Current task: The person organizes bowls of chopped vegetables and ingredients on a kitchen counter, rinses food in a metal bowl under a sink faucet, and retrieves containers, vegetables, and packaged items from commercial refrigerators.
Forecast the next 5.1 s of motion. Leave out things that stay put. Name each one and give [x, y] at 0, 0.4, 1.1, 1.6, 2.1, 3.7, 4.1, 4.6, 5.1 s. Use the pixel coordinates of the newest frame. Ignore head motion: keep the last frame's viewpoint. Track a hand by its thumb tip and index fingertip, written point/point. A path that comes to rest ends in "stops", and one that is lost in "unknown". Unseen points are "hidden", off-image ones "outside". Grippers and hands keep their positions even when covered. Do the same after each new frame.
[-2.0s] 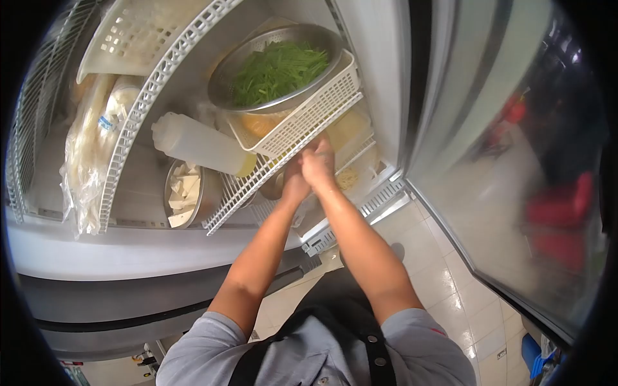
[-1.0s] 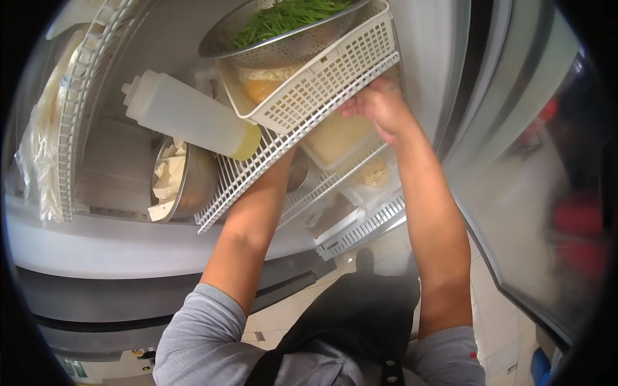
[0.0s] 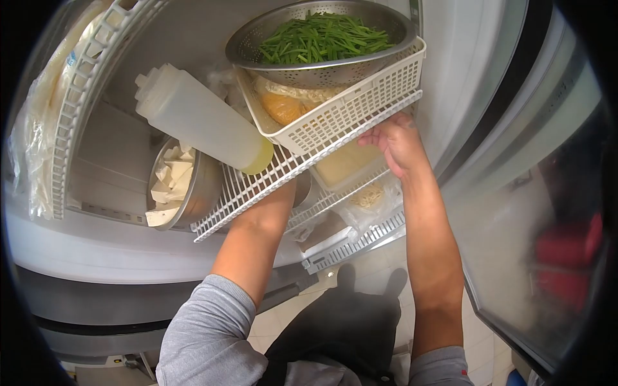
pale tofu block: hidden hidden [320, 173] [322, 276] [325, 250] hidden [236, 325] [200, 335] [165, 333]
left hand: [310, 121]/[296, 105] [309, 122]/[295, 106] [324, 158]/[299, 150] [321, 271]/[311, 266] [323, 247]/[302, 222] unknown
right hand: [374, 120]/[365, 112] [376, 123]/[365, 112] [373, 113]/[366, 107] [368, 138]/[371, 151] [381, 138]/[381, 154] unknown

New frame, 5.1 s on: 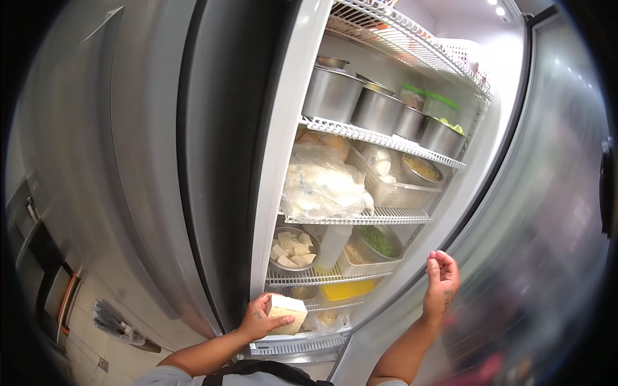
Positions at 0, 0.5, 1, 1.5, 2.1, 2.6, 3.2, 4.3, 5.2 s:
pale tofu block: [287, 315] [286, 306] [285, 305] [285, 305] [286, 307] [285, 308] [286, 307] [335, 294] [336, 291]
clear plastic bag of tofu tubes: hidden hidden hidden hidden [421, 20] [420, 22] hidden [400, 331] [378, 356]
left hand: [293, 318]/[285, 301] [293, 309]/[285, 295] [291, 309]/[282, 293] [290, 308]/[282, 292] [290, 309]/[284, 291] [289, 309]/[283, 291] [289, 309]/[285, 290] [336, 288]/[330, 290] [332, 284]/[330, 287]
right hand: [434, 259]/[438, 253] [427, 7]/[427, 8] [386, 29]/[390, 24] [392, 29]/[402, 30] [438, 20]/[433, 24] [416, 17]/[425, 30] [433, 37]/[441, 37] [439, 320]/[442, 314] [400, 354]/[400, 350]

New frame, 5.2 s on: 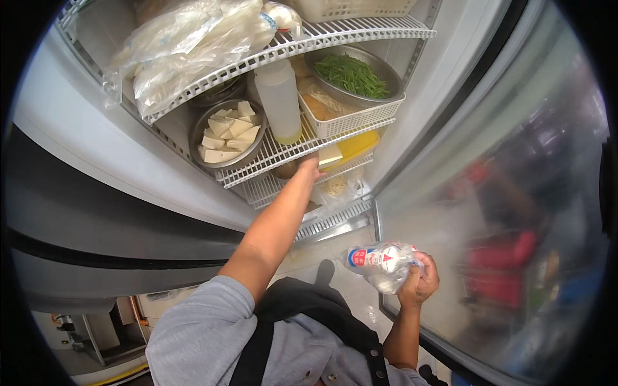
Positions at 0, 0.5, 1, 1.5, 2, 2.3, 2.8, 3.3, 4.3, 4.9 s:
pale tofu block: [329, 154] [321, 159] [314, 195] [362, 238] [392, 380] outside [390, 379] stops
clear plastic bag of tofu tubes: [383, 265] [374, 259] [387, 273] [390, 368] outside outside outside outside outside outside
left hand: [320, 149]/[321, 151] [313, 144]/[312, 147] [315, 189]/[318, 188] [369, 241]/[372, 238] outside/[403, 376] outside/[391, 384] outside outside outside outside
right hand: [414, 263]/[415, 256] [401, 258]/[400, 250] [396, 278]/[400, 268] outside/[403, 384] outside outside outside outside outside outside

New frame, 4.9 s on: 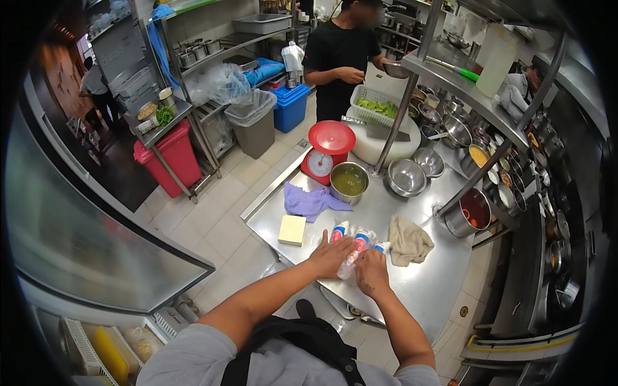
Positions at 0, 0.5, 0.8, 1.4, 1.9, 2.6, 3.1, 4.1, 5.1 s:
clear plastic bag of tofu tubes: [355, 250] [359, 257] [360, 255] [361, 260] [360, 255] [358, 267] [364, 268] [354, 255] [215, 285]
white tofu tube with red and blue label: [359, 244] [360, 253] [366, 247] [365, 250] [365, 248] [372, 249] [400, 239] [381, 225] hidden
white tofu tube with red and blue label: [338, 234] [341, 237] [342, 238] [342, 244] [343, 244] [350, 246] [356, 248] [332, 216] hidden
left hand: [342, 276]/[356, 243] [340, 275]/[356, 243] [359, 273]/[361, 244] [343, 270]/[334, 242] [337, 264]/[338, 245] [361, 259]/[364, 254] [360, 250]/[361, 244] [325, 213]/[325, 209] [181, 293]/[214, 260]
right hand: [360, 269]/[357, 262] [359, 282]/[356, 278] [360, 276]/[363, 266] [364, 283]/[365, 259] [354, 277]/[354, 264] [374, 260]/[374, 258] [429, 225]/[425, 228] [355, 268]/[359, 259] [220, 279]/[223, 284]

